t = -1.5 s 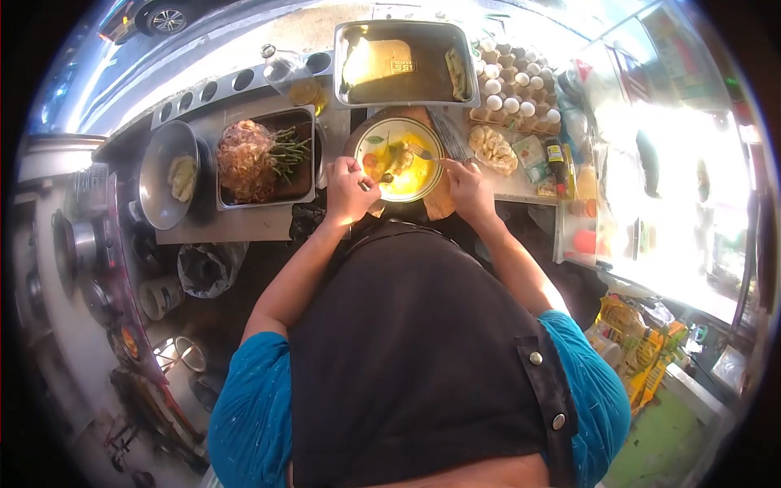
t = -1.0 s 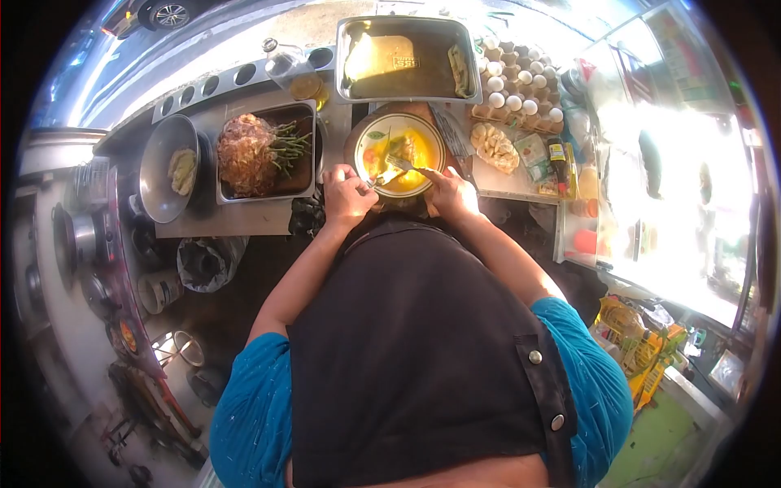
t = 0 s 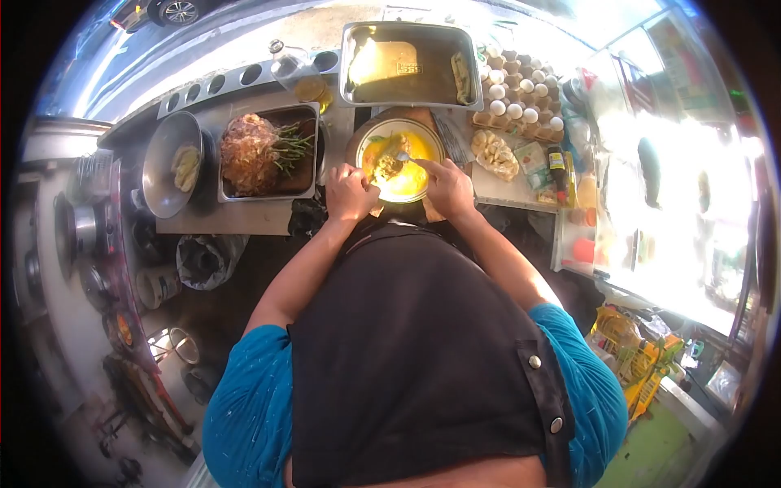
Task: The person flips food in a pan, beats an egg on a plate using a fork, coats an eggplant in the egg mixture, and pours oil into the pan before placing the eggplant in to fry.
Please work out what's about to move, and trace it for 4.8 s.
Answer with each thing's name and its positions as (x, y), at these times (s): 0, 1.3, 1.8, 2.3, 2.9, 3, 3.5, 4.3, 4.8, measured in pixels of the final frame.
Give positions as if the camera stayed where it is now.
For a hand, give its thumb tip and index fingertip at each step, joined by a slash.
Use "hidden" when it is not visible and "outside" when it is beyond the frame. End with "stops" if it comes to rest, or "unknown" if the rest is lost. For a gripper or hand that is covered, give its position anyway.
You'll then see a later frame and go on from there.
metal fork: (410, 159) (426, 170) (411, 183) (414, 184) (445, 163) (437, 163) (404, 173) (426, 162) (448, 122)
flattened eggplant coated in raw egg: (390, 157) (395, 157) (398, 158) (411, 154) (400, 161) (401, 161) (402, 156) stops
left hand: (370, 186)/(363, 186) (371, 184)/(370, 183) (370, 184)/(370, 182) (405, 153)/(400, 149) (369, 181)/(362, 180) (369, 181)/(363, 181) (376, 184)/(371, 185) (377, 186)/(371, 189) (363, 196)/(351, 198)
right hand: (431, 176)/(418, 164) (444, 188)/(434, 176) (434, 198)/(426, 189) (422, 192)/(412, 183) (459, 179)/(455, 169) (453, 179)/(447, 167) (420, 188)/(409, 177) (459, 185)/(450, 170) (508, 99)/(502, 93)

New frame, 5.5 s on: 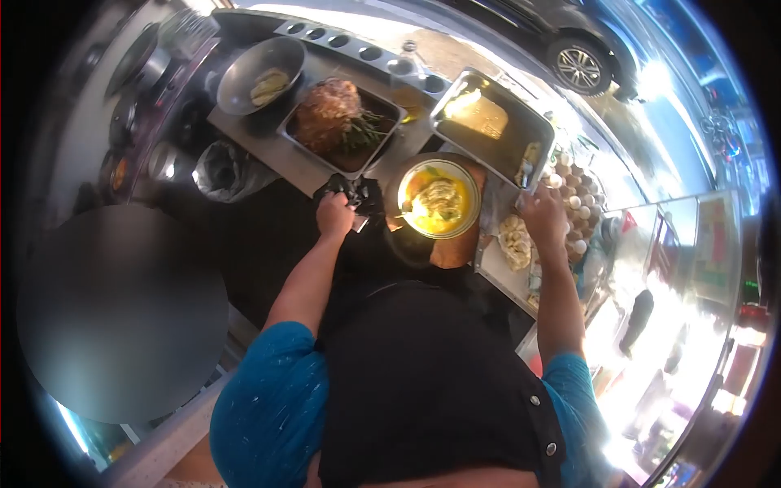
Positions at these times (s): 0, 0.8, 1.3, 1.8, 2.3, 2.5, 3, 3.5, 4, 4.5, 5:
fried eggplant omelette: (270, 85) (270, 85) (270, 85) (269, 86) (265, 85) (262, 87) (261, 84) (277, 85) (270, 89) (284, 71) (244, 97)
left hand: (351, 206)/(345, 205) (226, 296)/(217, 292) (238, 313)/(240, 320) (197, 250)/(199, 256) (202, 257)/(205, 265) (195, 252)/(198, 261) (187, 244)/(189, 254) (192, 251)/(194, 261) (191, 250)/(194, 258) (190, 243)/(194, 250) (196, 250)/(200, 257)
right hand: (529, 194)/(536, 186) (230, 308)/(242, 289) (196, 184)/(211, 177) (284, 75)/(287, 75) (276, 71)/(276, 71) (260, 66)/(262, 66) (263, 69)/(267, 68) (285, 68)/(288, 69) (282, 68)/(285, 71) (273, 51)/(275, 52) (244, 92)/(244, 93)

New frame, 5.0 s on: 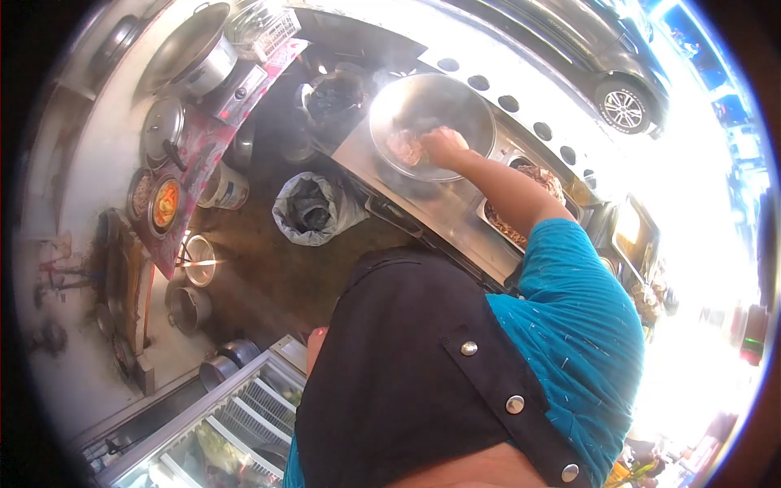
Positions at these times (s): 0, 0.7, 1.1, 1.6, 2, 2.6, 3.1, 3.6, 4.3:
fried eggplant omelette: (406, 146) (436, 126) stops
clear bottle of cooking oil: (588, 187) (588, 187) (588, 187) (588, 187) (595, 178) (633, 183) (381, 214) (416, 222) (381, 162)
left hand: (329, 328)/(330, 333) (328, 331)/(325, 339) (337, 275)/(329, 277) (588, 293)/(591, 274) (611, 193)/(591, 164) (660, 205)/(647, 146) (405, 216)/(380, 183) (438, 218)/(419, 204) (402, 153)/(380, 143)
right hand: (433, 151)/(427, 148) (459, 244)/(464, 239) (528, 307)/(531, 307) (537, 372)/(541, 368) (532, 408)/(530, 412) (534, 379)/(534, 380) (522, 363)/(526, 364) (534, 353)/(535, 355) (513, 371)/(512, 374)

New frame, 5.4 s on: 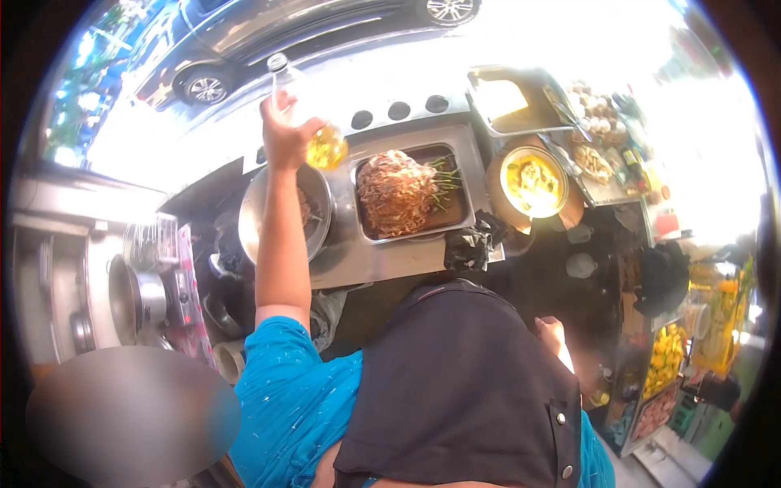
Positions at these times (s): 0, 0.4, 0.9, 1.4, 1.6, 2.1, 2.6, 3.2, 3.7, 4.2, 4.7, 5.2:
clear bottle of cooking oil: (306, 120) (435, 104) (449, 103) stops
left hand: (320, 116)/(285, 94) (448, 107)/(417, 78) (450, 123)/(427, 89) (515, 215)/(505, 205) (494, 252)/(476, 260) (502, 263)/(453, 252) (500, 265)/(453, 254) (493, 266)/(466, 260) (497, 265)/(468, 263) (503, 263)/(462, 258) (500, 263)/(461, 259) (505, 262)/(468, 259)
right hand: (537, 319)/(538, 322) (534, 358)/(534, 367) (531, 358)/(530, 365) (628, 200)/(629, 200) (628, 145)/(626, 143) (614, 127)/(604, 117) (623, 120)/(616, 118) (617, 126)/(620, 115) (625, 125)/(621, 112) (628, 126)/(626, 121) (621, 124)/(622, 119) (604, 116)/(600, 111)

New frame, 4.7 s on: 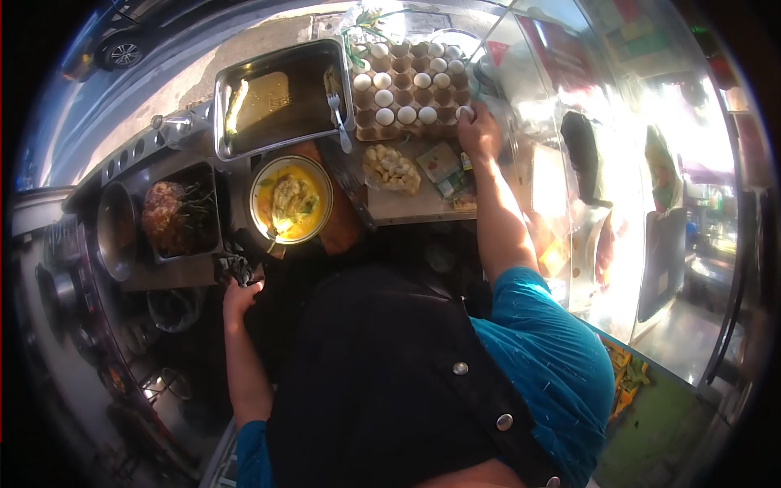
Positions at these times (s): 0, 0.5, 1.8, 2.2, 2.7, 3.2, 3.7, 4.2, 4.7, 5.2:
white egg: (384, 117) (384, 117) (384, 116) (398, 91) (403, 95) (403, 95) (403, 95) (403, 95) hidden hidden
right hand: (462, 113)/(470, 105) (414, 104)/(413, 96) (392, 124)/(382, 108) (396, 96)/(401, 86) (422, 87)/(430, 77) (396, 73)/(389, 63) (409, 112)/(412, 99) (331, 213)/(327, 208) (227, 308)/(223, 299) (222, 304)/(221, 290)

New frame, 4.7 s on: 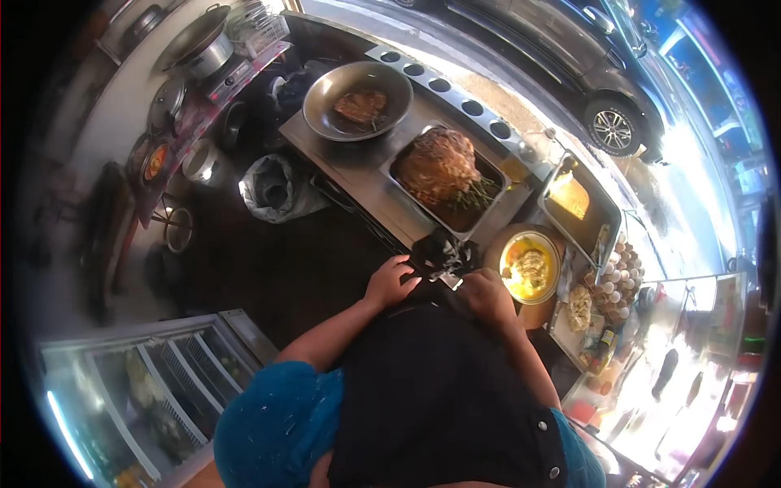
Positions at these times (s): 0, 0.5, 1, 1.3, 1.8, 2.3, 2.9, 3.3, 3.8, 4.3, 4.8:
fried eggplant omelette: (361, 106) (361, 106) (358, 105) (365, 108) (355, 108) (358, 99) (357, 131) (358, 102) (361, 116) (344, 109) (341, 106)
left hand: (419, 282)/(410, 268) (322, 320)/(319, 327) (294, 336)/(288, 344) (290, 333)/(292, 332) (276, 315)/(279, 327) (275, 328)/(278, 334) (281, 331)/(288, 335) (292, 334)/(294, 339) (270, 303)/(271, 308) (276, 307)/(279, 317) (278, 297)/(274, 304)
right hand: (465, 290)/(467, 280) (421, 271)/(429, 261) (363, 113)/(360, 111) (372, 120)/(373, 118) (361, 99)/(363, 97) (355, 81)/(354, 81) (326, 118)/(331, 118) (369, 78)/(374, 80) (384, 102)/(382, 105) (374, 118)/(382, 127) (398, 239)/(411, 248)

